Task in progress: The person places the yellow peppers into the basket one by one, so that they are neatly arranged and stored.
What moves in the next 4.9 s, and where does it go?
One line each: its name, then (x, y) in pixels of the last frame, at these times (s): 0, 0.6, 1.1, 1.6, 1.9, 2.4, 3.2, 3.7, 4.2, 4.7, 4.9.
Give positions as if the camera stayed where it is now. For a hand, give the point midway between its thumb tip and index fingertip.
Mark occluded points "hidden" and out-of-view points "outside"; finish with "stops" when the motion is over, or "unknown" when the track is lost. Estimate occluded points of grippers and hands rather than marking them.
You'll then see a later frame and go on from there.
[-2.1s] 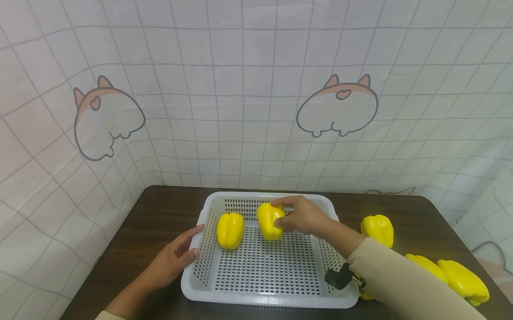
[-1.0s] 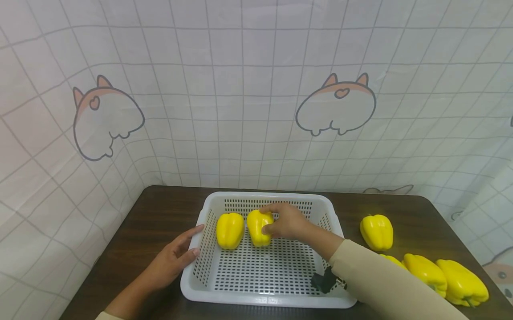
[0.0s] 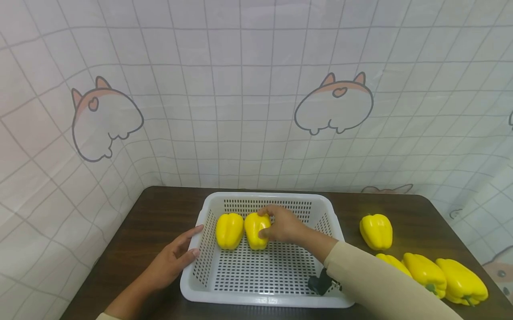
right hand: (259, 222) (261, 222) (266, 214) (280, 207) (291, 206) (306, 207) (326, 208) (345, 209) (364, 213) (371, 220) (371, 221)

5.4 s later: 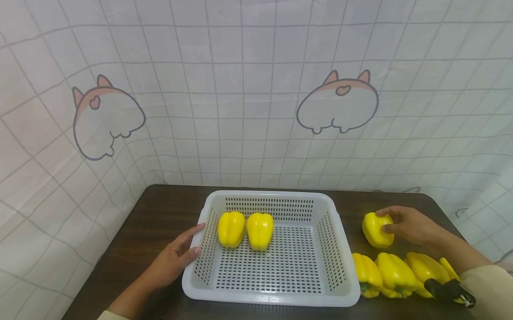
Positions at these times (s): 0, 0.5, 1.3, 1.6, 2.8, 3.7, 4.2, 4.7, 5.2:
yellow bell pepper: (378, 229) (376, 227) (374, 222) (374, 220) (363, 210) (342, 210) (328, 211) (319, 215) (311, 217)
right hand: (372, 220) (372, 218) (372, 214) (371, 210) (361, 200) (341, 200) (328, 200) (318, 202) (309, 206)

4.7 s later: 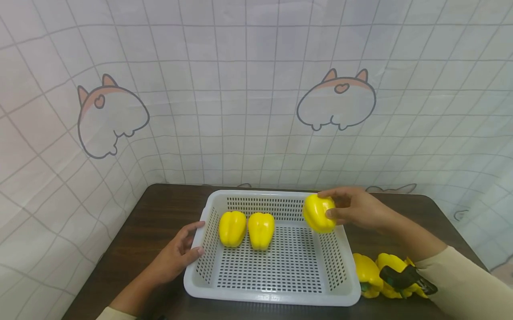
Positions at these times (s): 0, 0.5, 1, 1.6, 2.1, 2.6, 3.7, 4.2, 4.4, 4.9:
yellow bell pepper: (320, 213) (311, 216) (305, 217) (301, 217) (295, 218) (289, 219) (287, 228) (287, 230) stops
right hand: (319, 203) (310, 206) (304, 208) (299, 207) (293, 208) (289, 209) (286, 217) stops

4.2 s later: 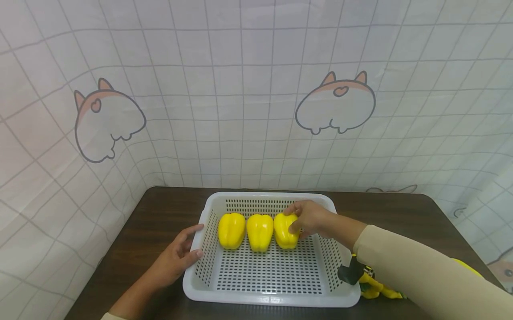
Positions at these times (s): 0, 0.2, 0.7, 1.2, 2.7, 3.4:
right hand: (285, 221) (285, 222) (285, 222) (287, 219) (344, 217) (382, 219)

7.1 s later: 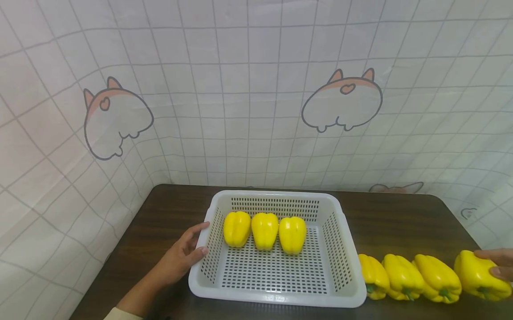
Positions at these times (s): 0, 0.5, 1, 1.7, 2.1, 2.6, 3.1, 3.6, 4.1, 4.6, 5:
yellow bell pepper: hidden hidden (467, 246) (440, 239) (425, 239) (403, 237) (382, 240) (365, 246) (346, 249) (333, 252) (324, 254)

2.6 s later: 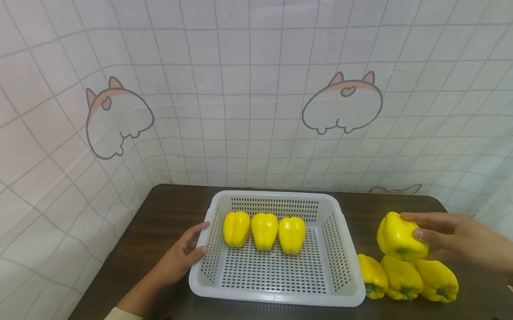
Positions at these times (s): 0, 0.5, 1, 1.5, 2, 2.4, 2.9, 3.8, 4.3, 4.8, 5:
yellow bell pepper: (402, 236) (381, 240) (364, 246) (346, 248) (333, 251) (324, 253) (312, 256) (294, 262) (283, 262) (274, 263) (270, 262)
right hand: (401, 221) (380, 224) (362, 230) (344, 233) (331, 236) (320, 238) (309, 241) (292, 247) (281, 249) (271, 251) (267, 251)

